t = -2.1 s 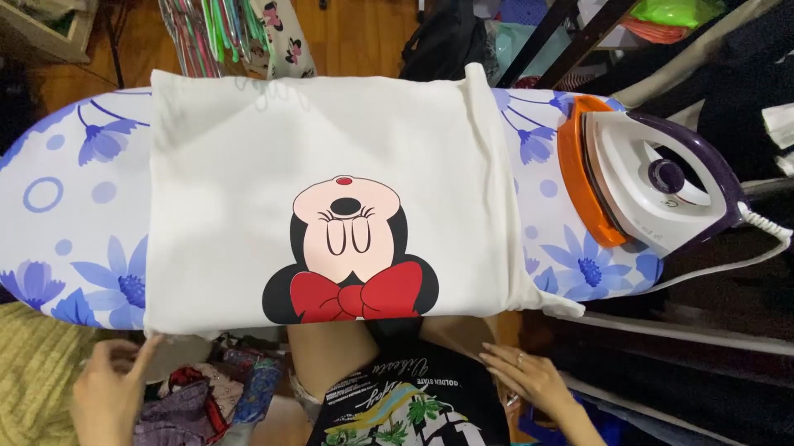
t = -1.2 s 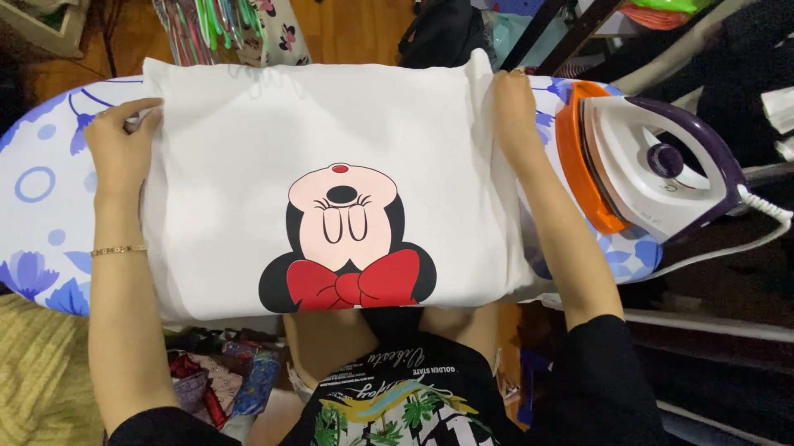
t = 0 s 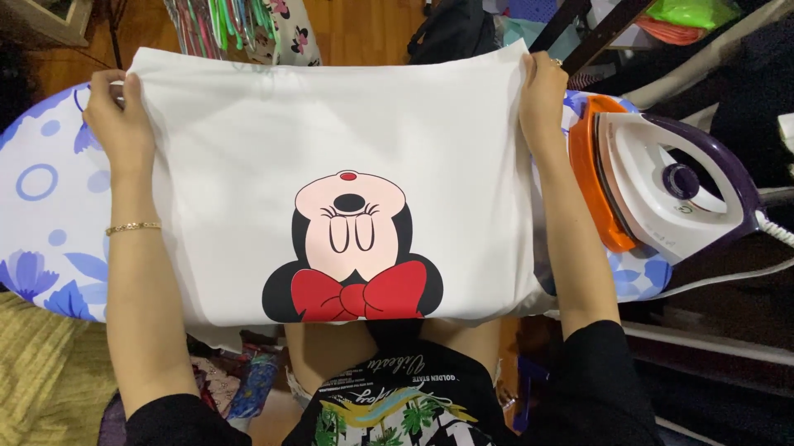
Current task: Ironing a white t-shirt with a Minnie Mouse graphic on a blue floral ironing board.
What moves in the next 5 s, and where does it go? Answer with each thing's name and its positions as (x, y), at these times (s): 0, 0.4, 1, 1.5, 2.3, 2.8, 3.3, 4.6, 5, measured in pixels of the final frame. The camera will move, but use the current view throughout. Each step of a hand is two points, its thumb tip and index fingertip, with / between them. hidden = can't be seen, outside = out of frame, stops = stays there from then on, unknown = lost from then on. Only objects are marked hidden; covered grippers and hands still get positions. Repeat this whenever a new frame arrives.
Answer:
white and purple iron: (670, 182) (670, 182) (670, 182) (670, 182) (665, 180) (627, 161) (447, 248) (456, 122) (449, 119)
left hand: (128, 76)/(129, 81) (156, 79)/(143, 107) (144, 106)/(138, 114) (154, 106)/(140, 122) (152, 107)/(145, 117) (149, 104)/(144, 116) (145, 106)/(141, 119) (139, 105)/(140, 116) (146, 105)/(143, 118)
right hand: (530, 56)/(522, 67) (521, 76)/(525, 89) (508, 141)/(522, 170) (544, 142)/(542, 142) (662, 130)/(709, 143) (621, 125)/(665, 122) (432, 259)/(462, 227) (442, 112)/(468, 80) (434, 109)/(464, 80)

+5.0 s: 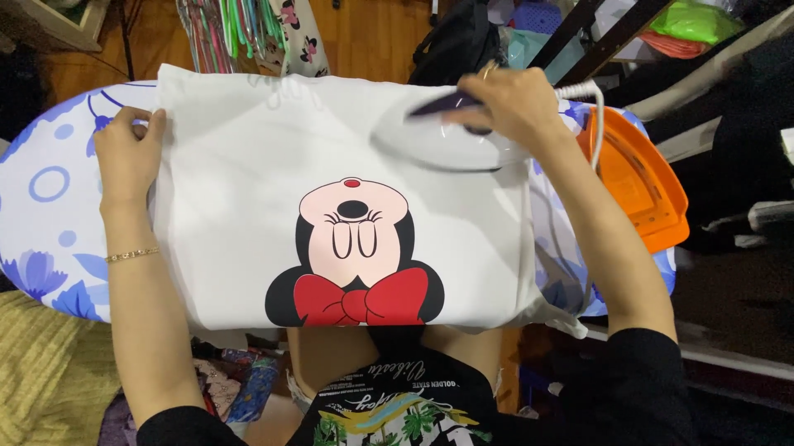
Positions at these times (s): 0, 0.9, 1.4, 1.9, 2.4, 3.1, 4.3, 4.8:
white and purple iron: (459, 131) (389, 121) (348, 122) (292, 120) (265, 111) (248, 106) (260, 156) (256, 216)
left hand: (160, 112)/(156, 125) (163, 114)/(156, 121) (163, 114)/(155, 119) (158, 119)/(165, 98) (151, 125)/(159, 93) (122, 111)/(120, 82) (162, 116)/(151, 100) (159, 115)/(149, 97)
right hand: (444, 121)/(475, 93) (355, 96)/(399, 80) (305, 97)/(342, 68) (240, 99)/(273, 68) (204, 86)/(241, 60) (181, 78)/(215, 54) (209, 159)/(241, 120) (213, 237)/(225, 187)

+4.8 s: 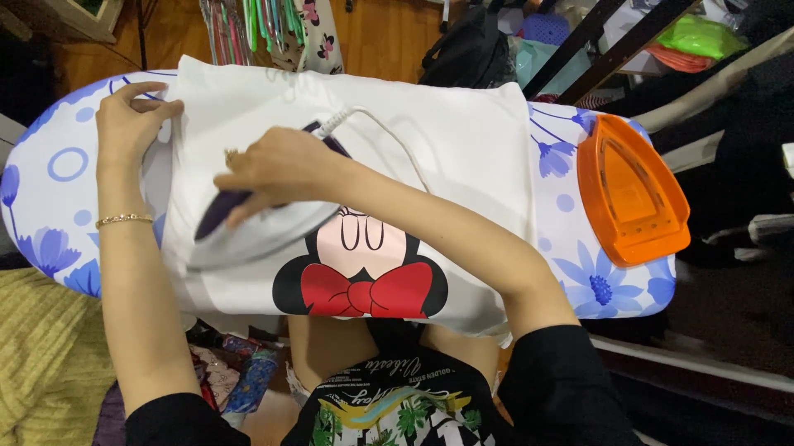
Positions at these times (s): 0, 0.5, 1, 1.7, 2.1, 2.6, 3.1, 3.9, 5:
white and purple iron: (270, 208) (278, 178) (287, 251) (312, 122) (294, 119) (263, 111) (291, 121) (367, 121) (421, 126)
left hand: (178, 107)/(169, 89) (180, 105)/(170, 89) (179, 107)/(168, 90) (187, 99)/(170, 87) (174, 99)/(158, 75) (177, 104)/(163, 76) (171, 104)/(160, 95) stops
right hand: (227, 227)/(241, 179) (217, 170)/(255, 144) (239, 285)/(260, 237) (265, 103)/(294, 71) (237, 93)/(276, 70) (195, 83)/(234, 65) (227, 91)/(264, 72) (330, 93)/(369, 72) (397, 102)/(439, 91)

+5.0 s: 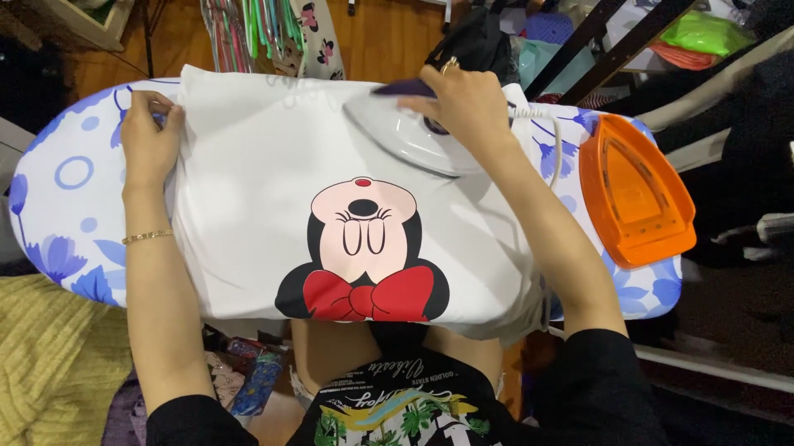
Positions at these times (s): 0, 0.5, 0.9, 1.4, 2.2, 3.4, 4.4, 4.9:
white and purple iron: (424, 128) (458, 139) (460, 157) (465, 147) (446, 124) (395, 152) (399, 188) (392, 246)
left hand: (176, 109)/(167, 104) (176, 109)/(168, 105) (176, 110)/(169, 106) (178, 109)/(176, 107) (179, 108)/(191, 108) stops
right hand: (400, 105)/(442, 93) (434, 108)/(476, 106) (443, 142)/(474, 123) (446, 132)/(475, 114) (422, 99)/(464, 87) (364, 133)/(402, 113) (367, 177)/(407, 162) (366, 251)/(392, 218)

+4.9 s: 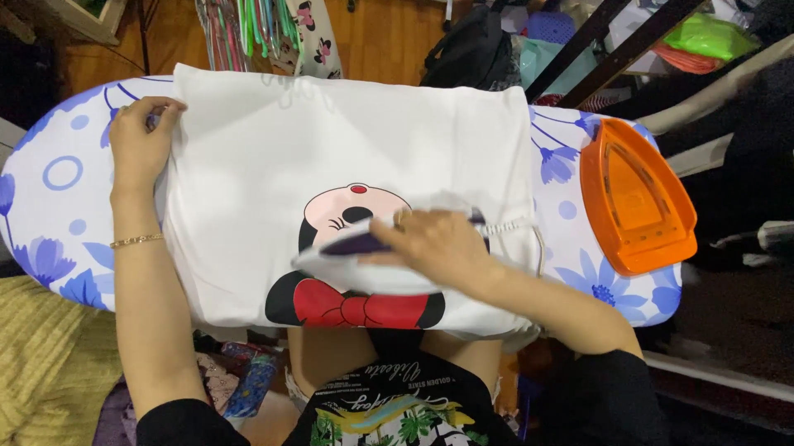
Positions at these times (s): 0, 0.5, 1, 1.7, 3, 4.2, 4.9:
white and purple iron: (387, 254) (402, 191) (431, 262) (468, 178) (488, 99) (471, 124) (418, 109)
right hand: (361, 258)/(387, 225) (371, 183)/(413, 164) (412, 269)/(439, 241) (452, 171)/(479, 149) (467, 57)/(509, 53) (453, 108)/(480, 82) (387, 75)/(428, 66)

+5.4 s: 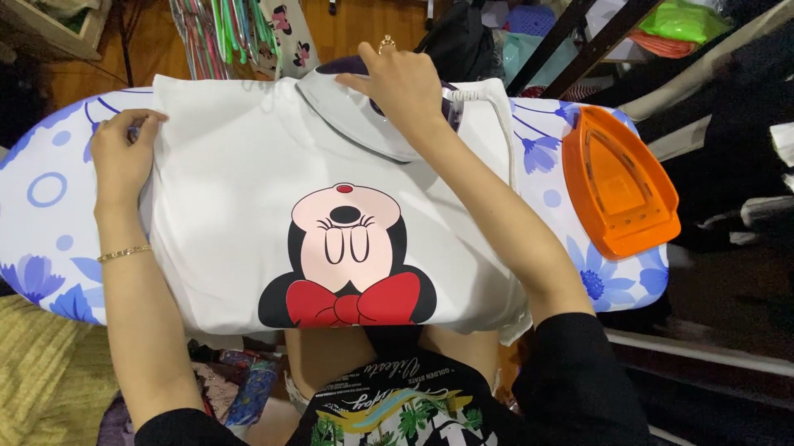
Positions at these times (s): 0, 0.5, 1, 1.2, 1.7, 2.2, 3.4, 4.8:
white and purple iron: (375, 110) (342, 120) (307, 122) (297, 122) (267, 124) (260, 122) (276, 225) (365, 265)
left hand: (151, 120)/(165, 119) (150, 120)/(165, 119) (151, 120)/(166, 119) (151, 120)/(165, 118) (144, 121)/(138, 103) stops
right hand: (336, 82)/(379, 66) (305, 104)/(334, 69) (260, 106)/(291, 73) (243, 96)/(278, 72) (205, 106)/(243, 78) (194, 103)/(226, 75) (234, 258)/(246, 209) (338, 277)/(362, 242)

